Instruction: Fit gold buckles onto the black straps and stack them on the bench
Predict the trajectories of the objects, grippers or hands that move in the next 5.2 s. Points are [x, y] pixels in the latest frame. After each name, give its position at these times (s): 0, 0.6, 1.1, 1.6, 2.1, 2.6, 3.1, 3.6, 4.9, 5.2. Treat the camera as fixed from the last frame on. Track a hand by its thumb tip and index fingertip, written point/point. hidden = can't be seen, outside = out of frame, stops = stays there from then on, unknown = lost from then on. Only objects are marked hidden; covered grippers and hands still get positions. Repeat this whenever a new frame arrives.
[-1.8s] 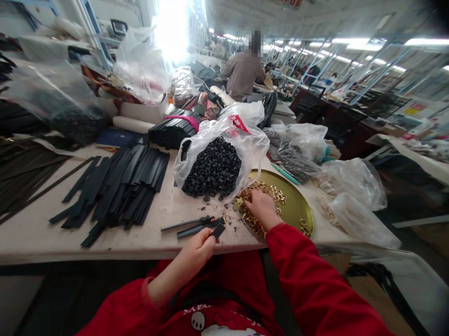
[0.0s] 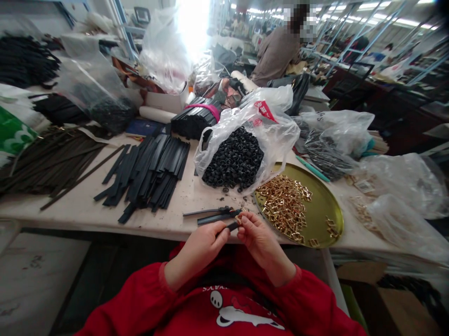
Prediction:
black strap: [232, 227] [232, 228] [235, 227] [236, 227] [232, 224] [222, 206] [226, 216] [228, 225] [230, 238] [234, 245]
gold buckle: [240, 218] [231, 227] [227, 231] [225, 229] hidden hidden hidden [228, 231] hidden hidden
small black keeper loop: hidden hidden hidden hidden hidden [237, 185] [233, 212] [231, 222] [232, 237] [232, 245]
left hand: [228, 230]/[229, 240] [231, 232]/[232, 241] [230, 234]/[229, 243] [230, 234]/[227, 244] [231, 225]/[223, 231] [222, 204]/[223, 210] [228, 219]/[228, 226] [224, 230]/[227, 220] [233, 239]/[231, 237] [235, 249]/[233, 246]
right hand: [243, 220]/[243, 215] [236, 226]/[237, 227] [235, 229]/[235, 236] [235, 228]/[236, 230] [231, 226]/[231, 228] [238, 188]/[238, 191] [235, 209]/[237, 214] [235, 225]/[231, 224] [234, 232]/[237, 232] [236, 247]/[236, 247]

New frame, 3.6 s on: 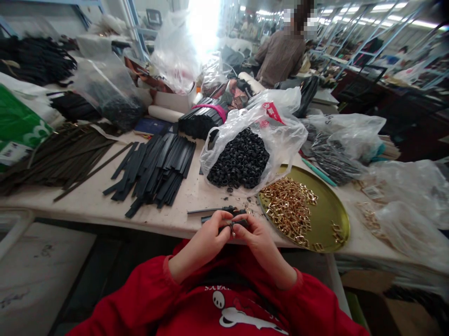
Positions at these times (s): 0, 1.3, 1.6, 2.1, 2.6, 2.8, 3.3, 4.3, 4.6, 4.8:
black strap: [232, 223] [234, 236] [238, 243] [240, 244] [236, 244] [237, 246] [226, 211] [210, 225] stops
small black keeper loop: [236, 220] [236, 236] [236, 243] [236, 245] [236, 243] [237, 245] [227, 210] hidden hidden hidden
left hand: [229, 228]/[232, 219] [238, 237]/[235, 235] [240, 247]/[237, 244] [242, 251]/[240, 245] [238, 246]/[237, 243] [235, 248]/[234, 251] [226, 221]/[225, 223] [193, 170]/[195, 171] unknown
right hand: [240, 223]/[236, 223] [238, 230]/[241, 231] [240, 246]/[240, 245] [239, 245]/[240, 243] [241, 241]/[239, 243] [241, 240]/[238, 242] [232, 215]/[230, 217] [224, 211]/[225, 207] stops

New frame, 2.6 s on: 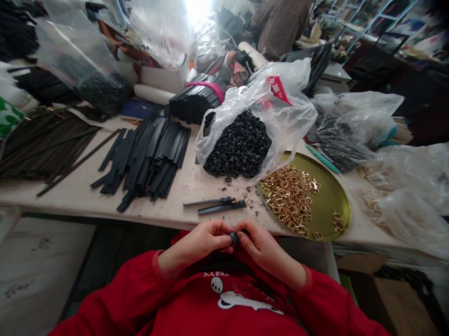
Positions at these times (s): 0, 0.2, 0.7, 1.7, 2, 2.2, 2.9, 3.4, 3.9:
black strap: [234, 238] [235, 239] [224, 204] [207, 218] [208, 219] [207, 220] [186, 223] hidden hidden
small black keeper loop: [234, 238] [235, 239] [225, 203] hidden hidden hidden hidden hidden hidden
pile of loose black straps: [149, 159] [149, 159] [149, 159] [149, 159] [149, 159] [149, 159] [154, 164] [167, 170] [170, 169]
left hand: [236, 242]/[235, 237] [232, 243]/[232, 245] [223, 214]/[222, 216] [188, 160]/[190, 160] unknown
right hand: [239, 235]/[237, 237] [239, 234]/[236, 236] [230, 208]/[227, 209] [222, 203]/[223, 198] [222, 203]/[222, 199] [221, 204]/[222, 200] [197, 202]/[195, 192] unknown

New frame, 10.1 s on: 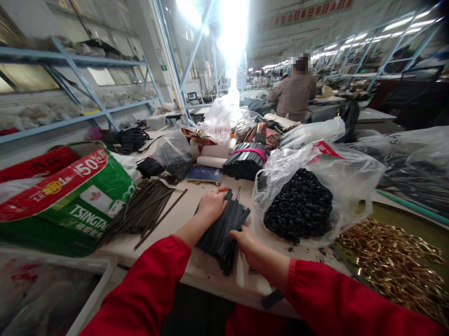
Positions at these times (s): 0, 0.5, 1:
long dark brown strap: hidden [235, 172] [223, 228]
left hand: [226, 202]/[224, 199] [238, 170]/[234, 173] [209, 217]/[204, 216]
right hand: [228, 232]/[228, 225] [245, 237]/[246, 229] [278, 246]/[272, 233]

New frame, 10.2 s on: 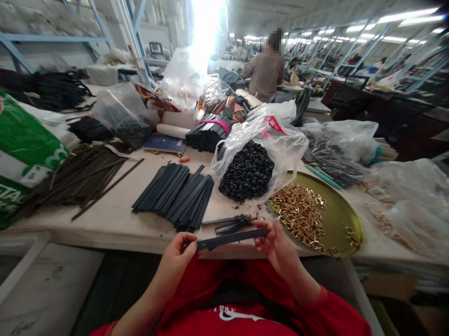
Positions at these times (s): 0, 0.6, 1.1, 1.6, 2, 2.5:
black strap: [228, 239] [239, 222] [215, 223] [219, 234] [233, 241] [238, 247]
small black keeper loop: hidden hidden hidden [238, 202] [255, 222] [257, 230]
left hand: [199, 244]/[196, 243] [232, 231]/[232, 232] [222, 203]/[230, 209] [226, 221]/[228, 224] [235, 236]/[238, 240] [241, 243]/[241, 254]
right hand: [269, 222]/[257, 225] [260, 204]/[261, 205] [244, 208]/[243, 211] [242, 201]/[243, 200] [257, 219]/[257, 221] [261, 226]/[259, 226]

